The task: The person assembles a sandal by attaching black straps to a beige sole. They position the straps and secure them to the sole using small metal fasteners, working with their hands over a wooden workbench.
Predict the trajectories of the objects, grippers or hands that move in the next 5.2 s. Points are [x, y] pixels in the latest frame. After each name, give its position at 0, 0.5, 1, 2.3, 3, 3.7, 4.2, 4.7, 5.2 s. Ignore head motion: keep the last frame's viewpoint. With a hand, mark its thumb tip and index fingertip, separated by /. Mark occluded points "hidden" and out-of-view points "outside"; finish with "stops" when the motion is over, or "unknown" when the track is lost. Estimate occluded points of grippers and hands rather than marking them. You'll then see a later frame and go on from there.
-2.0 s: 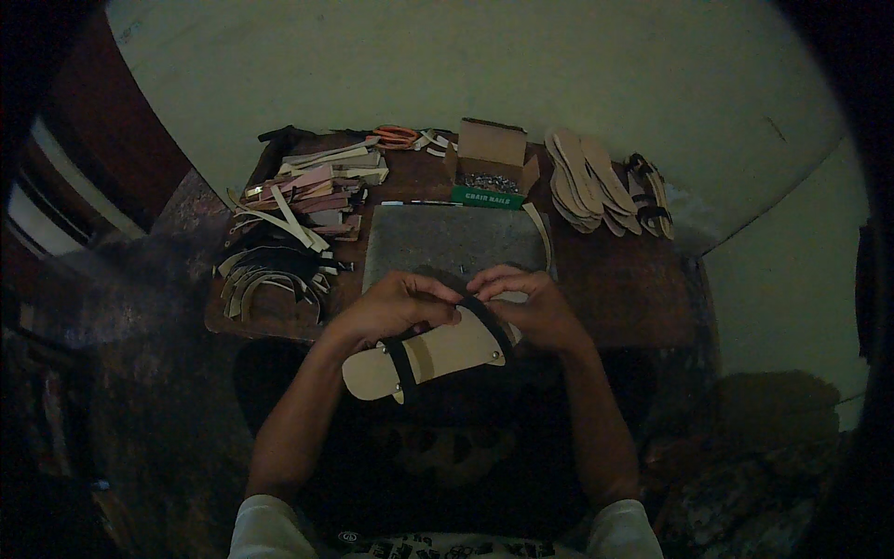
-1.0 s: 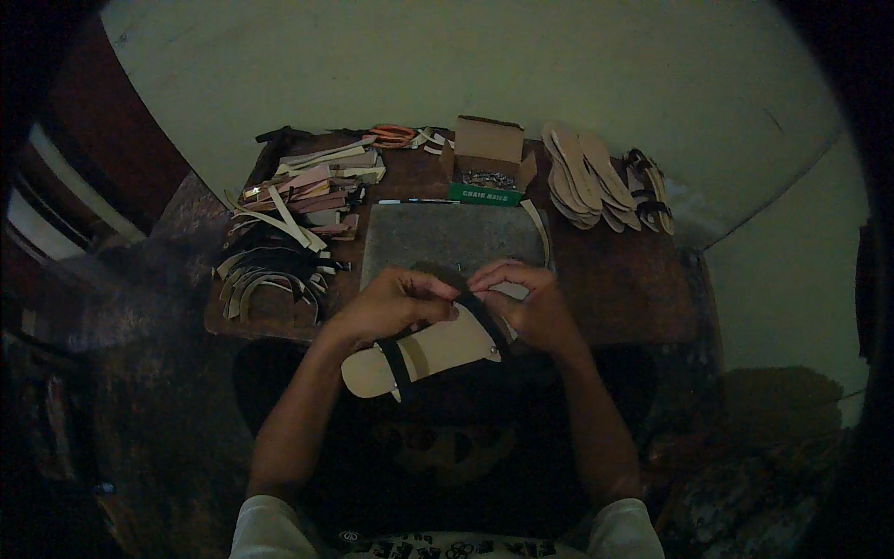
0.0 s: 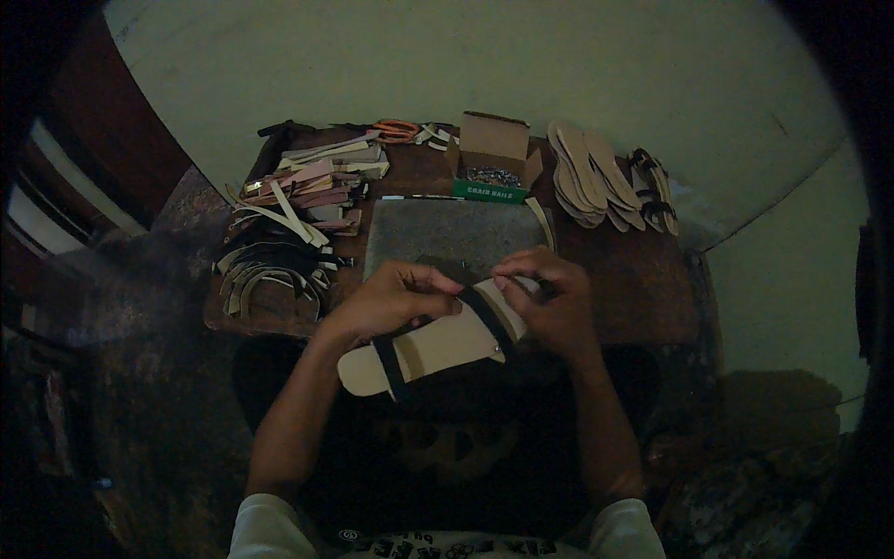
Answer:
right hand: [504, 283]/[503, 272] [493, 287]/[491, 271] [498, 282]/[494, 267] [496, 308]/[487, 295] [492, 303]/[482, 292] [487, 309]/[482, 296] [484, 316]/[475, 298] stops

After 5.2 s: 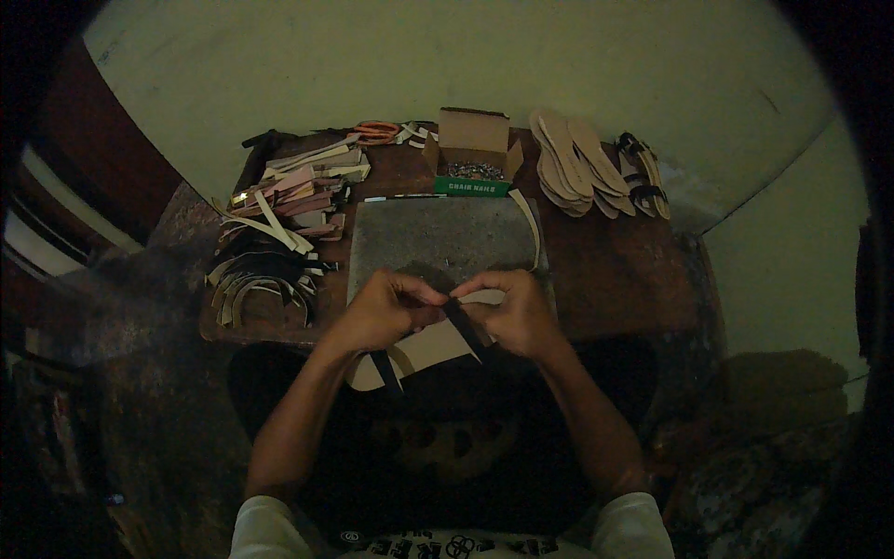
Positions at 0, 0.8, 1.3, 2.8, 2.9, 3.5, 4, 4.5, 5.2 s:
beige sandal sole with black straps: [430, 345] [434, 342] [429, 345] [459, 293] [462, 295] [460, 292] [450, 302] [421, 274] [449, 303]
black strap with beige underside: [531, 219] [531, 219] [531, 219] [531, 219] [531, 219] [531, 219] [531, 219] [528, 230] [486, 243]
left hand: [438, 319]/[443, 307] [445, 321]/[450, 309] [436, 328]/[445, 314] [435, 279]/[427, 269] [440, 282]/[432, 273] [434, 271]/[429, 273] [429, 270]/[425, 273] [400, 250]/[395, 245] [436, 280]/[433, 251]
right hand: [466, 308]/[460, 298] [471, 317]/[468, 304] [463, 323]/[459, 309] [482, 262]/[486, 252] [484, 260]/[487, 252] [483, 263]/[488, 255] [462, 274]/[468, 234] [529, 260]/[543, 250] [503, 266]/[507, 240]

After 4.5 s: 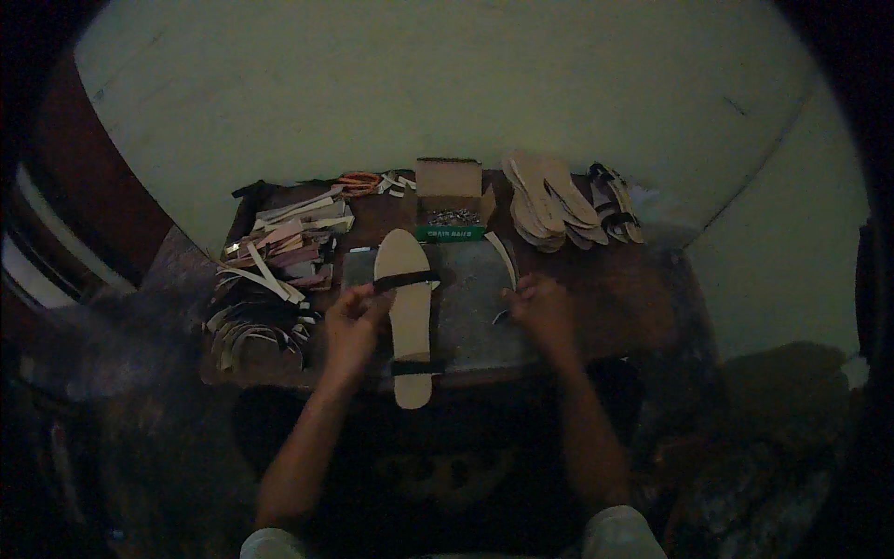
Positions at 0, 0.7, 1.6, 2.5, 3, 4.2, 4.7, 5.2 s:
beige sandal sole with black straps: [409, 317] [436, 343] [440, 348] [449, 354] [454, 358] [456, 365] [465, 363] [452, 357]
black strap with beige underside: [508, 268] [468, 285] [454, 288] [454, 304] [462, 298] [461, 300] [464, 302] [451, 299]
left hand: [388, 296]/[383, 291] [423, 322]/[419, 295] [419, 318]/[407, 281] [403, 297]/[401, 294] [418, 306]/[423, 302] [424, 313]/[419, 304] [435, 327]/[426, 302] [425, 318]/[413, 294]
right hand: [511, 297]/[524, 286] [484, 306]/[487, 281] [477, 313]/[478, 296] [474, 320]/[476, 301] [474, 315]/[473, 294] [473, 318]/[471, 298] [473, 316]/[471, 296] [476, 312]/[478, 293]

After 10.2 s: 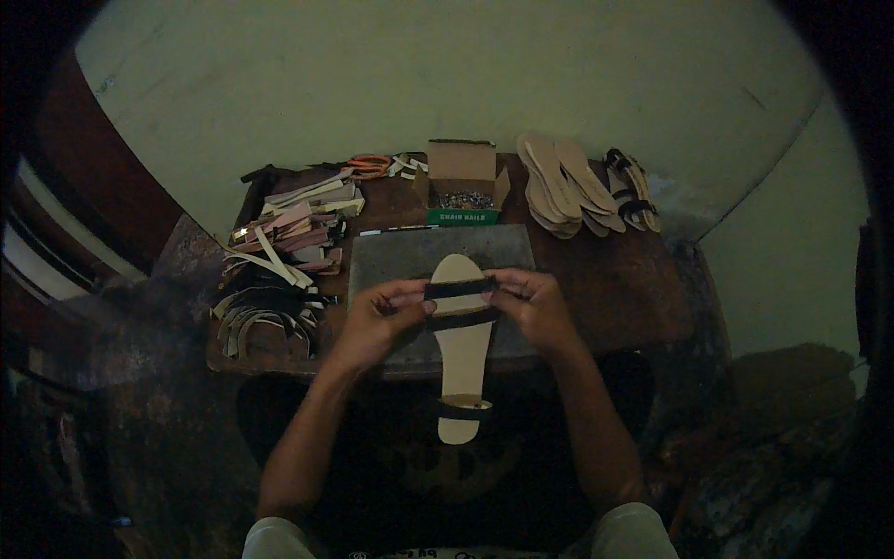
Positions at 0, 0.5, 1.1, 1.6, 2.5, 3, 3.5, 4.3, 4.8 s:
beige sandal sole with black straps: [462, 348] [447, 343] [450, 347] [420, 344] [400, 347] [371, 327] [378, 330] [426, 352] [425, 372]
black strap with beige underside: [460, 288] [447, 293] [447, 300] [433, 313] [422, 323] [388, 285] [397, 291] [442, 323] [457, 330]
small metal nail: hidden hidden hidden hidden hidden [452, 293] [446, 291] [473, 290] hidden
left hand: [429, 306]/[431, 294] [423, 304]/[423, 284] [426, 306]/[428, 291] [419, 303]/[420, 290] [390, 310]/[390, 281] [370, 285]/[367, 266] [379, 290]/[378, 271] [431, 317]/[427, 298] [444, 325]/[440, 314]
right hand: [487, 299]/[482, 277] [487, 290]/[474, 281] [481, 291]/[473, 280] [473, 311]/[468, 293] [482, 299]/[474, 289] [470, 299]/[462, 288] [458, 296]/[454, 286] [482, 298]/[478, 281] [468, 325]/[461, 316]

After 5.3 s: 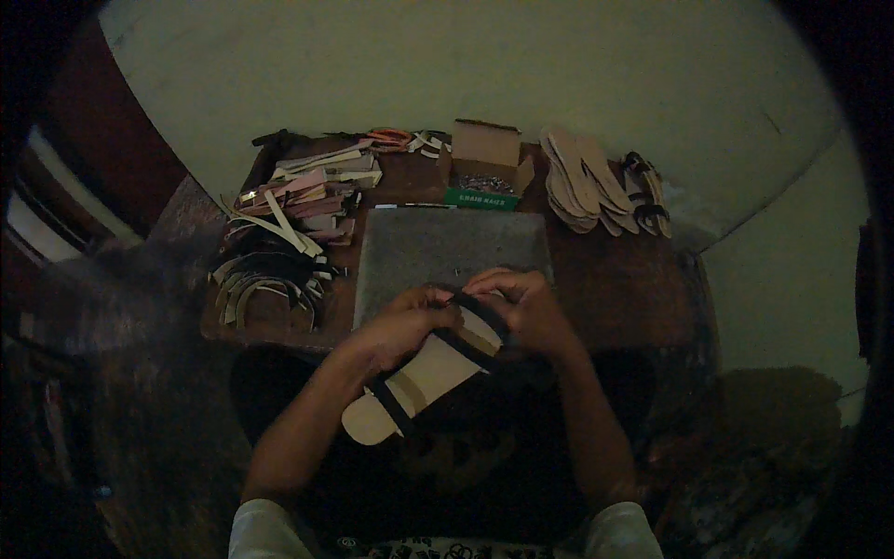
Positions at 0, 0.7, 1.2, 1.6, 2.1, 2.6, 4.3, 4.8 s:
beige sandal sole with black straps: [430, 370] [431, 368] [431, 370] [429, 370] [429, 370] [434, 368] [434, 364] [380, 301]
black strap with beige underside: [483, 313] [484, 315] [483, 317] [481, 316] [478, 318] [481, 315] [474, 314] [397, 245]
left hand: [459, 318]/[464, 308] [466, 321]/[470, 313] [466, 321]/[466, 312] [462, 318]/[450, 304] [461, 321]/[452, 301] [463, 318]/[449, 300] [457, 317]/[445, 295] [379, 252]/[366, 239]
right hand: [477, 301]/[469, 294] [479, 306]/[471, 298] [480, 312]/[469, 301] [472, 309]/[467, 297] [468, 304]/[461, 293] [472, 305]/[465, 291] [467, 297]/[462, 287] [463, 271]/[460, 259]

